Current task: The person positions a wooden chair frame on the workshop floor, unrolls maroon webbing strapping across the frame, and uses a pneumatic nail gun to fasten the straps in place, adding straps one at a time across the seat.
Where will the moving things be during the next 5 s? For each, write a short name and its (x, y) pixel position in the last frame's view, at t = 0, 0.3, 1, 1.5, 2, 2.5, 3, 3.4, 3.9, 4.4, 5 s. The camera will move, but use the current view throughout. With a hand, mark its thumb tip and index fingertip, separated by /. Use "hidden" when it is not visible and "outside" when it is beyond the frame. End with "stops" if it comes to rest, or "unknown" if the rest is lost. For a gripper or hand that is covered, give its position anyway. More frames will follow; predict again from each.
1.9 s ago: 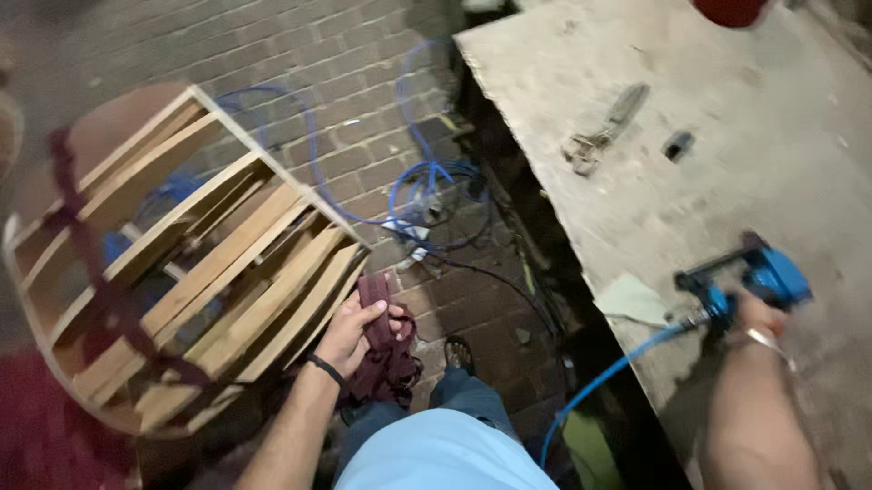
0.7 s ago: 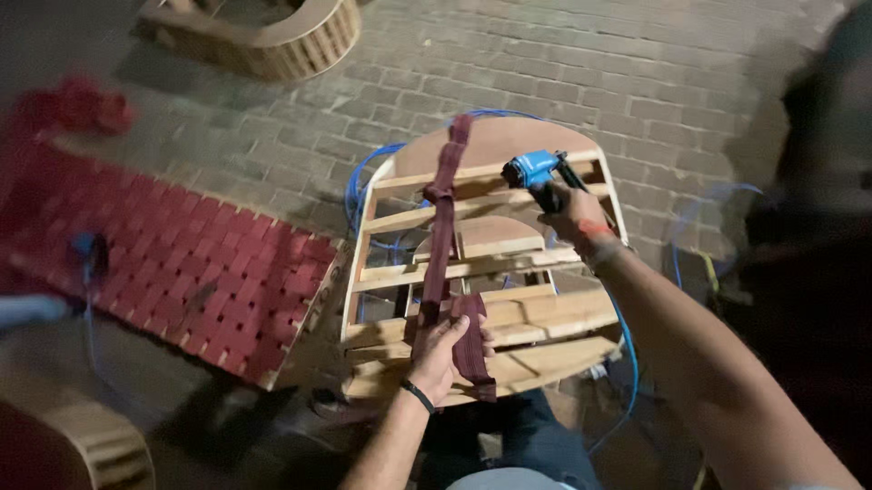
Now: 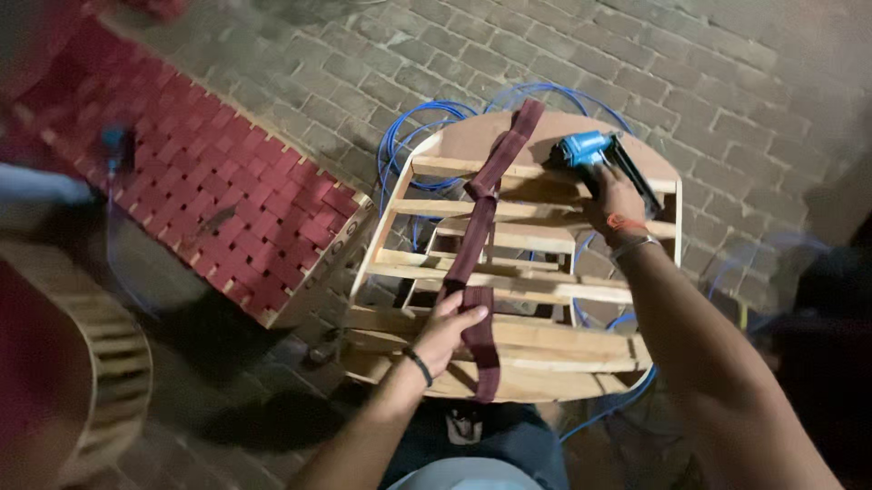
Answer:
blue pneumatic nail gun: (602, 165) (612, 180) (612, 180) (612, 180) (612, 180) (612, 180) (612, 180) (612, 180) (612, 180) (625, 185) (496, 173)
maroon webbing strap: (477, 231) (477, 231) (492, 255) (452, 292) (408, 288) (422, 274) (402, 278) (421, 297) (438, 265) stops
maroon webbing strap: (481, 338) (482, 333) (524, 330) (472, 343) (462, 360) (472, 353) (483, 361) (495, 327) (515, 280) stops
left hand: (483, 309)/(487, 297) (488, 295)/(491, 290) (489, 276)/(483, 255) (426, 349)/(433, 340) (390, 232)/(391, 223) (369, 238)/(376, 225) (352, 246)/(351, 239) (386, 219)/(410, 192) (450, 167)/(445, 177) (452, 175)/(450, 164) (456, 163)/(457, 153)
right hand: (572, 190)/(577, 161) (476, 266)/(474, 268) (526, 281)/(521, 271) (474, 253)/(462, 248) (451, 328)/(443, 329) (471, 312)/(464, 311) (468, 331)/(462, 331) (501, 257)/(498, 252) (528, 164)/(545, 151) (600, 202)/(634, 188) (489, 188)/(494, 189)

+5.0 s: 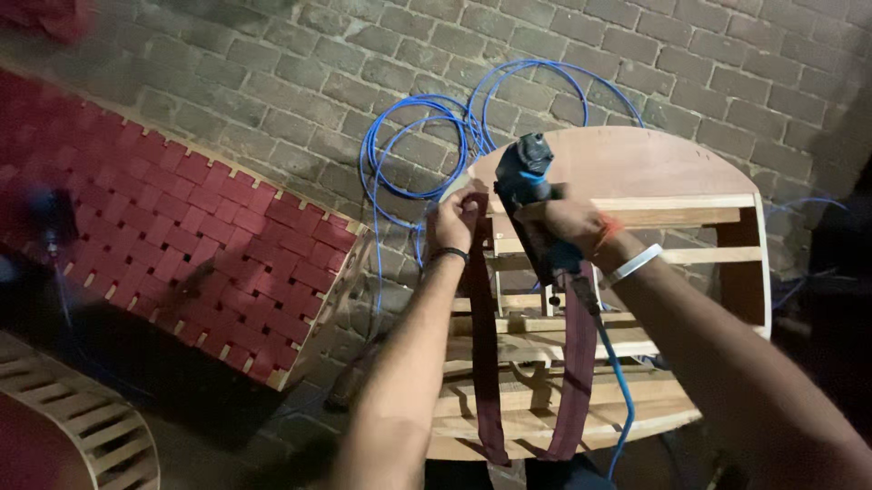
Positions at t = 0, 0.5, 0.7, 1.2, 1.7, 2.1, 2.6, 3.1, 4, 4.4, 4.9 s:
blue pneumatic nail gun: (535, 201) (511, 201) (502, 203) (490, 204) (588, 173) (648, 179) (657, 187) (657, 187) (643, 181) (564, 192) (549, 192)
maroon webbing strap: (485, 327) (466, 325) (466, 331) (461, 338) (489, 360) stops
maroon webbing strap: (580, 333) (580, 333) (580, 333) (580, 333) (580, 333) (580, 333) (563, 331) (547, 331) (543, 315) (535, 311) (530, 313)
left hand: (476, 188)/(476, 175) (474, 184)/(472, 170) (477, 186)/(463, 175) (463, 214)/(438, 205) (458, 217)/(442, 218) (520, 205)/(511, 199) (539, 221)/(541, 191) (523, 214)/(525, 194) (515, 182)/(504, 176) (501, 175)/(504, 176) (499, 172)/(488, 169)
right hand: (523, 215)/(526, 212) (499, 215)/(501, 214) (489, 214)/(495, 215) (468, 210)/(477, 209) (570, 181)/(573, 170) (619, 201)/(633, 153) (568, 219)/(586, 192) (529, 217)/(527, 202) (629, 199)/(651, 169) (547, 205)/(550, 208) (534, 201)/(544, 201)

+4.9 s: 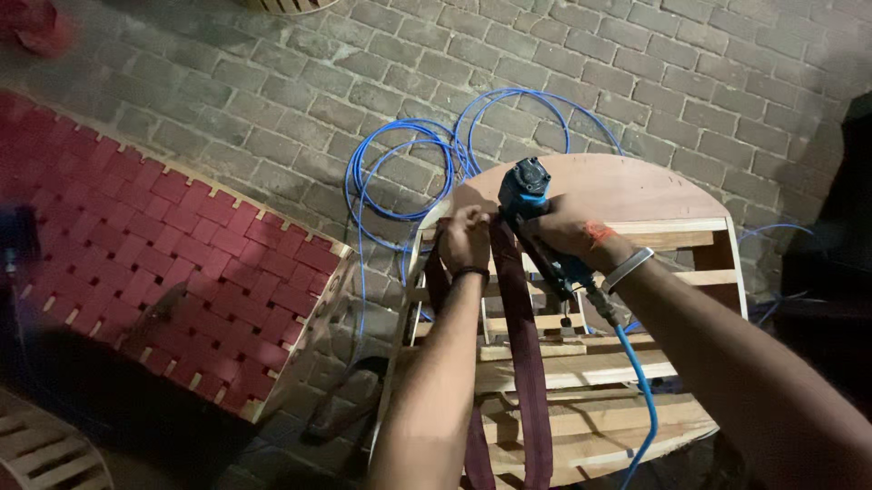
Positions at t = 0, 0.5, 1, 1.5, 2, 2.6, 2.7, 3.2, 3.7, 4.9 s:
blue pneumatic nail gun: (538, 220) (524, 219) (527, 240) (542, 331) (517, 427) (518, 397) (520, 398) (516, 394) (520, 422) outside
maroon webbing strap: (477, 442) (477, 442) (477, 442) (446, 397) (430, 404) (443, 362) (442, 356) (415, 364) (428, 352) (431, 376)
left hand: (489, 200)/(478, 196) (455, 205)/(442, 202) (463, 231)/(449, 221) (417, 286)/(409, 273) (448, 341)/(455, 354) (439, 370)/(447, 383) (428, 383)/(435, 397) (408, 398)/(415, 411) (426, 429)/(429, 441) (420, 439)/(416, 440)
right hand: (523, 228)/(532, 228) (511, 226)/(524, 232) (503, 246)/(520, 250) (524, 340)/(535, 327) (504, 427)/(512, 415) (502, 396)/(509, 387) (501, 397)/(506, 393) (502, 392)/(508, 388) (509, 413)/(519, 423) outside

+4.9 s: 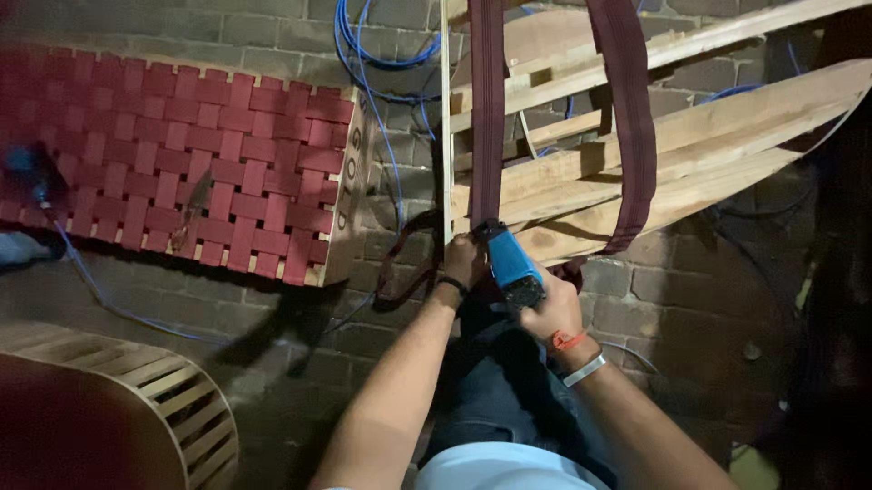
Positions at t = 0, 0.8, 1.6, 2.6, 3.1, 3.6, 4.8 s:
blue pneumatic nail gun: (514, 269) (488, 283) (675, 174) (633, 137) (643, 131) (555, 277) (510, 283)
maroon webbing strap: (486, 109) (486, 112) (478, 77) stops
maroon webbing strap: (632, 109) (632, 109) (632, 109) (529, 84) (532, 109) (523, 110) (532, 120)
left hand: (490, 229)/(487, 236) (495, 234)/(490, 238) (488, 195)/(479, 184) (536, 237)/(531, 242) (540, 231)/(538, 242) (510, 235)/(510, 236) (516, 233)/(513, 241)
right hand: (519, 298)/(516, 263) (499, 312)/(502, 271) (651, 213)/(660, 216) (613, 151)/(617, 150) (620, 150)/(632, 136) (549, 301)/(561, 268) (511, 312)/(521, 271)

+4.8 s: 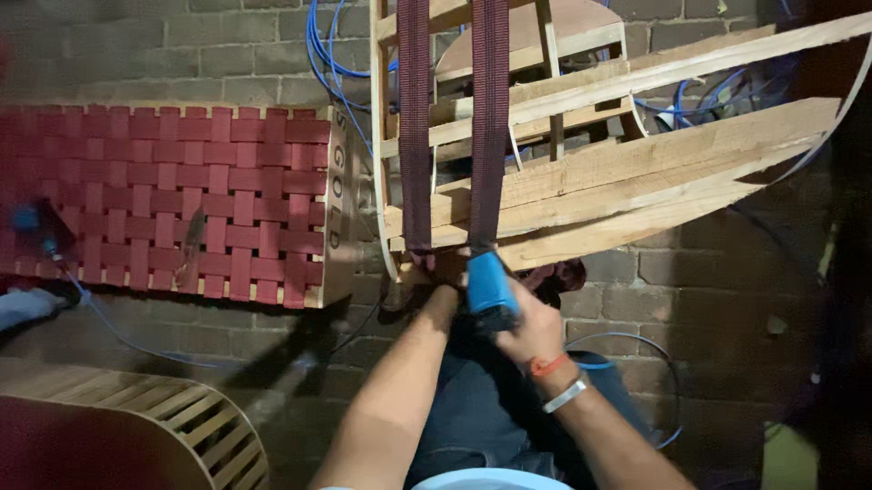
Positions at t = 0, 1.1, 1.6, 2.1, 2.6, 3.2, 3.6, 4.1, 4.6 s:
blue pneumatic nail gun: (490, 290) (447, 221) (423, 236) (462, 237) (547, 234) (494, 231) (489, 230) (560, 111) (537, 107)
maroon webbing strap: (489, 122) (479, 40) stops
left hand: (498, 235)/(497, 243) (442, 134)/(425, 145) (442, 139)/(439, 150) (435, 126)/(431, 124) (487, 154)/(472, 153) (481, 145)/(479, 147) (435, 127)/(444, 121) (489, 128)/(485, 133) (487, 138)/(487, 145)
right hand: (495, 320)/(500, 276) (442, 262)/(456, 210) (418, 280)/(441, 226) (462, 276)/(473, 225) (530, 260)/(541, 261) (470, 265)/(495, 241) (483, 263)/(496, 237) (540, 138)/(540, 149) (508, 134)/(525, 149)

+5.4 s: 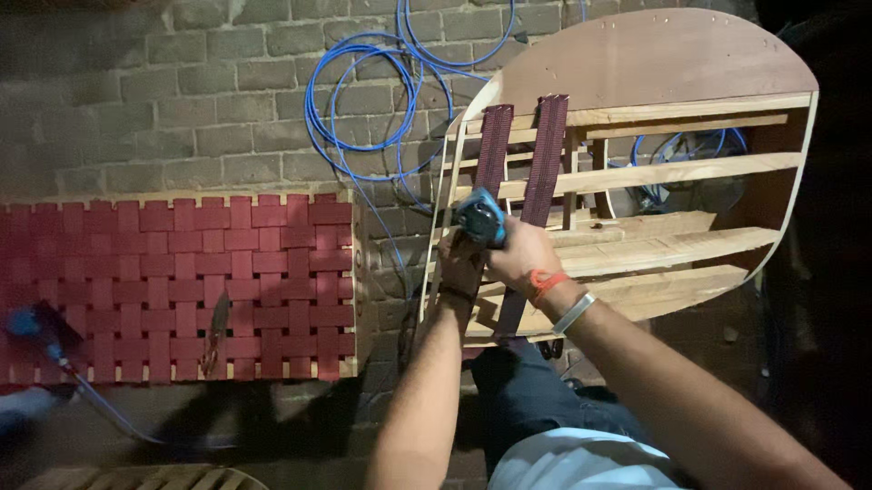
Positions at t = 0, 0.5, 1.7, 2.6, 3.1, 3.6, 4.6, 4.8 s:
blue pneumatic nail gun: (484, 225) (548, 247) (737, 331) (777, 425) (759, 343) (776, 253) (744, 132) (740, 82)
curved slatted wooden chair frame: (623, 177) (623, 177) (607, 211) (697, 319) (692, 247) (700, 217) (649, 171) (656, 156)
left hand: (477, 231)/(477, 231) (492, 233)/(492, 240) (603, 286)/(602, 261) (692, 383)/(681, 372) (707, 254)/(713, 219) (693, 329)/(666, 274) (608, 231)/(594, 164) (627, 195)/(602, 125)
right hand: (487, 251)/(493, 230) (552, 280)/(552, 269) (734, 349)/(731, 340) (788, 457)/(774, 435) (757, 360)/(758, 354) (751, 276)/(761, 266) (733, 141)/(725, 138) (720, 88)/(730, 95)

